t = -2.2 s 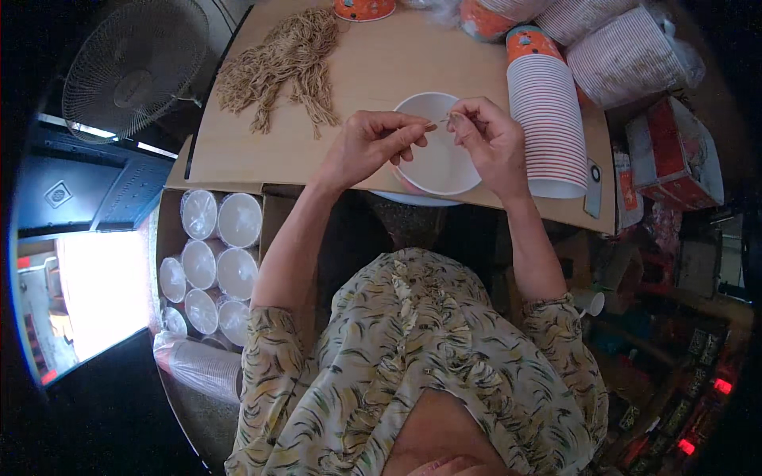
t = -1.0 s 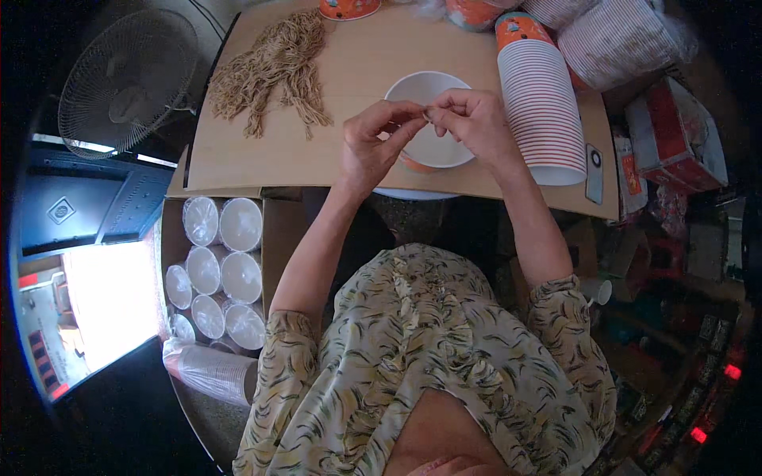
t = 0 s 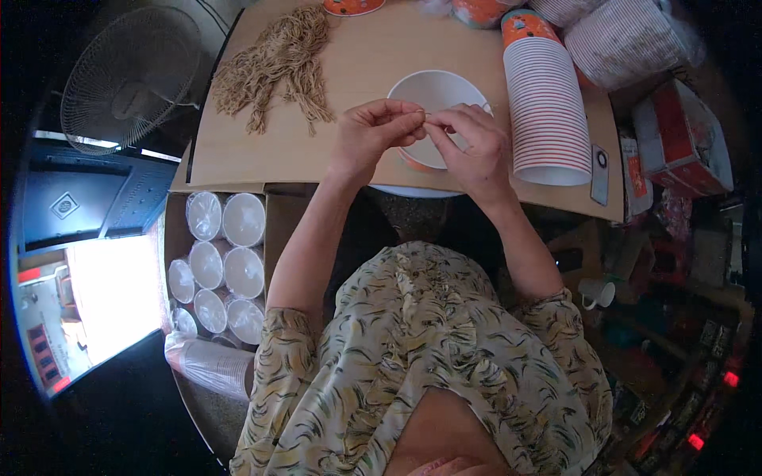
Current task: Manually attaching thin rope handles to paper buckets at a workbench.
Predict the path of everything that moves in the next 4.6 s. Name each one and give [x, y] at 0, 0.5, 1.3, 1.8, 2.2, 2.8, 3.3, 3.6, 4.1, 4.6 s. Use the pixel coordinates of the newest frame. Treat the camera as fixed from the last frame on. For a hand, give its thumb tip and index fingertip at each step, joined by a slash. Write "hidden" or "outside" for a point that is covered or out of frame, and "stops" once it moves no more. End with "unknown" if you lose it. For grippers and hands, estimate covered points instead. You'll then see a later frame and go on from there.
orange paper bucket with white inside: [438, 119] [438, 118] [437, 121] [441, 126] [441, 127] [442, 131] [443, 136] [443, 134] [443, 133] [443, 139]
thin tan rope handle: [426, 115] [429, 121] [431, 122] [429, 132] [440, 124] [430, 126] [430, 126] [440, 120] [473, 114] [402, 121]
left hand: [415, 114]/[418, 112] [420, 120]/[421, 115] [422, 127]/[423, 122] [424, 137]/[423, 128] [424, 134]/[420, 129] [422, 134]/[422, 119] [415, 136]/[424, 107] [427, 131]/[430, 114] [401, 140]/[402, 130] [400, 140]/[404, 121]
right hand: [430, 129]/[438, 119] [435, 124]/[435, 122] [440, 119]/[434, 114] [436, 133]/[431, 128] [444, 124]/[437, 125] [439, 125]/[435, 127] [446, 118]/[441, 119] [444, 115]/[443, 114] [501, 115]/[500, 115] [435, 114]/[423, 100]

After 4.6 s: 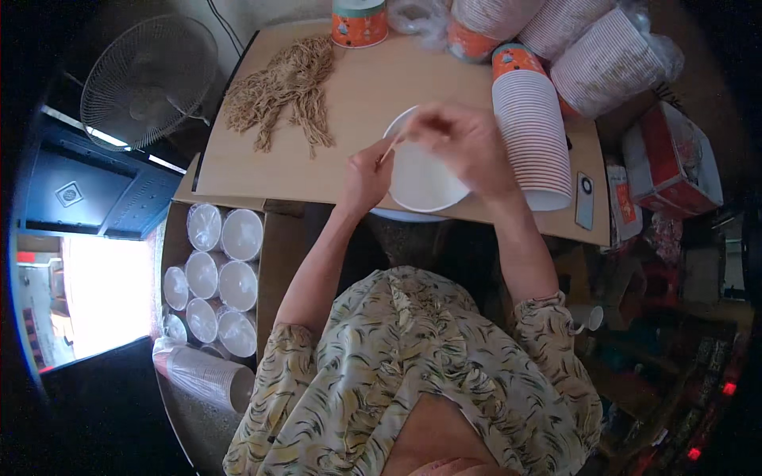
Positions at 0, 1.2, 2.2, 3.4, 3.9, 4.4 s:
orange paper bucket with white inside: [426, 162] outside [365, 20] [370, 26] stops
bundle of tan ropes: [283, 88] [283, 88] [283, 88] [281, 95] [269, 108] [269, 108]
left hand: [392, 165]/[396, 148] [339, 153]/[339, 148] [339, 156]/[338, 152] [282, 112]/[274, 83] [542, 181]/[555, 172] [548, 190]/[561, 182]
right hand: [416, 137]/[407, 126] outside [368, 20]/outside [494, 254]/[492, 247] [557, 191]/[546, 185] [557, 204]/[555, 199]

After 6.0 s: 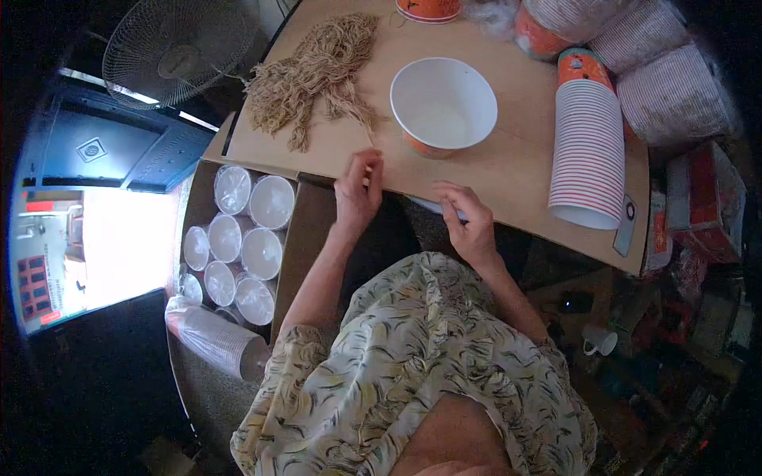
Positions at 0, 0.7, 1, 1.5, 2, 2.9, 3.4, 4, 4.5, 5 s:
orange paper bucket with white inside: [443, 107] [443, 107] [443, 107] [443, 107] [455, 112] [455, 115] [446, 113] [451, 118] [460, 128] [466, 128]
thin tan rope handle: [374, 145] [446, 205] [484, 230] [524, 196] [541, 278] [501, 165] [485, 146] [489, 158] [497, 175] [514, 202]
left hand: [378, 164]/[378, 159] [444, 201]/[443, 183] [379, 130]/[382, 120] [395, 129]/[389, 119] [407, 91]/[406, 77] [460, 145]/[459, 138] [453, 148]/[455, 138] [461, 159]/[461, 151] [473, 180]/[476, 164] [499, 201]/[495, 174]
right hand: [444, 202]/[440, 190] [461, 206]/[450, 201] [501, 217]/[495, 222] [529, 196]/[527, 193] [573, 290]/[571, 288] [506, 178]/[509, 169] [490, 161]/[492, 153] [490, 164]/[492, 156] [499, 176]/[502, 172] [520, 205]/[519, 200]

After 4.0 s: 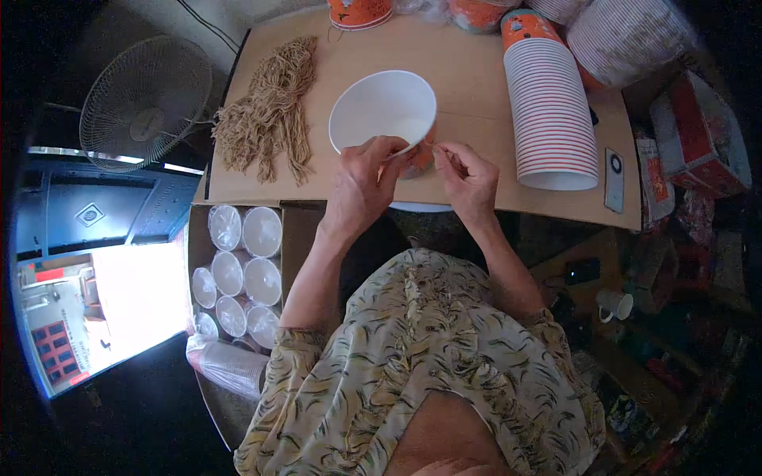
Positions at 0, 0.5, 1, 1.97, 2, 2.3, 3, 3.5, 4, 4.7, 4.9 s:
orange paper bucket with white inside: [383, 119] [398, 125] [398, 125] [408, 123] [407, 121] [400, 118] [401, 121] [400, 129] [394, 128] [368, 129] [365, 128]
thin tan rope handle: [436, 146] [452, 161] [465, 184] [457, 168] [457, 168] [434, 157] [434, 157] [444, 160] [458, 139] [442, 125] [441, 125]
left hand: [402, 156]/[401, 148] [421, 173]/[420, 156] [445, 187]/[436, 162] [437, 163]/[427, 149] [435, 162]/[424, 150] [420, 155]/[409, 148] [426, 162]/[416, 152] [431, 154]/[440, 138] [432, 138]/[432, 132] [417, 162]/[409, 158] [416, 161]/[407, 159]
right hand: [437, 152]/[439, 144] [454, 161]/[457, 157] [472, 185]/[470, 181] [465, 180]/[465, 175] [463, 178]/[464, 173] [439, 166]/[439, 164] [441, 163]/[440, 162] [446, 165]/[447, 162] [467, 145]/[466, 135] [450, 121]/[447, 118] [445, 126]/[442, 124]

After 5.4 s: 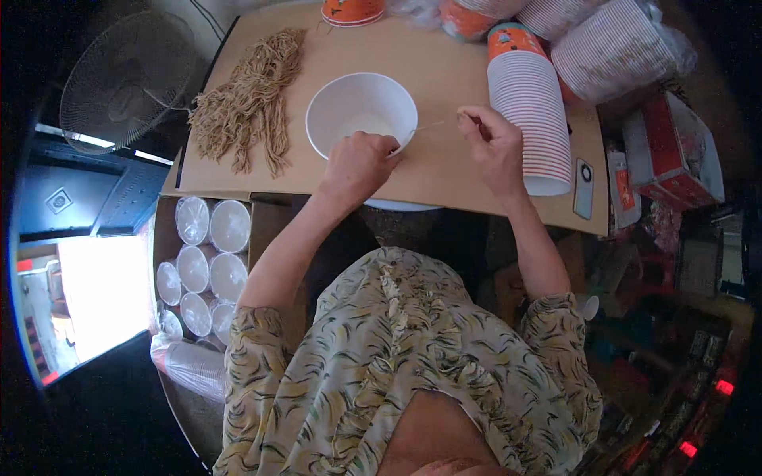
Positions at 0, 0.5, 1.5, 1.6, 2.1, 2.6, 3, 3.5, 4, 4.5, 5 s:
orange paper bucket with white inside: [361, 118] [388, 136] stops
thin tan rope handle: [443, 121] [453, 127] [464, 141] [466, 139] [461, 135] [460, 138] [465, 140] [465, 141] [460, 144] stops
left hand: [400, 158]/[392, 153] [459, 115]/[457, 134] [451, 127]/[456, 141] [455, 135]/[457, 149] [450, 147]/[453, 144] [454, 149]/[451, 130] [454, 153]/[452, 139] [453, 156]/[457, 146] [448, 152]/[449, 144] [453, 152]/[449, 146] [452, 149]/[451, 136]
right hand: [460, 119]/[461, 114] [462, 127]/[454, 123] [482, 142]/[476, 140] [483, 139]/[478, 135] [470, 130]/[466, 129] [466, 135]/[464, 137] [475, 133]/[473, 134] [471, 137]/[470, 135] [464, 141]/[464, 143] [464, 145]/[470, 152] [465, 142]/[468, 150]

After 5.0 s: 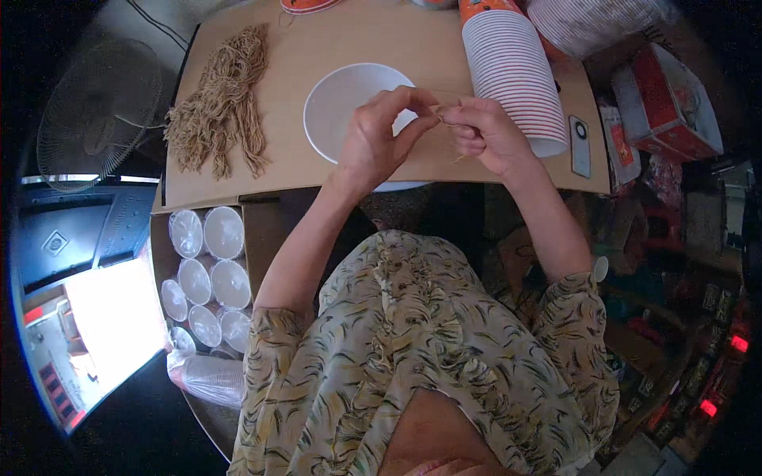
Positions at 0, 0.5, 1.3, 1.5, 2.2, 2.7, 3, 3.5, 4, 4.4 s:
thin tan rope handle: [438, 113] [440, 114] [443, 118] [443, 119] [441, 117] [444, 119] [448, 125] [446, 126] [452, 134] [449, 134]
left hand: [433, 120]/[430, 106] [431, 119]/[430, 112] [432, 118]/[434, 112] [431, 118]/[434, 114] [435, 119]/[434, 114] [435, 122]/[436, 118] [432, 120]/[438, 121] stops
right hand: [447, 111]/[451, 118] [449, 110]/[453, 116] [446, 126]/[452, 116] [447, 126]/[450, 116] [445, 119]/[447, 121] [452, 113]/[450, 121] [455, 114]/[449, 115] [451, 121]/[451, 117] [460, 113]/[455, 116] [452, 125]/[447, 121]

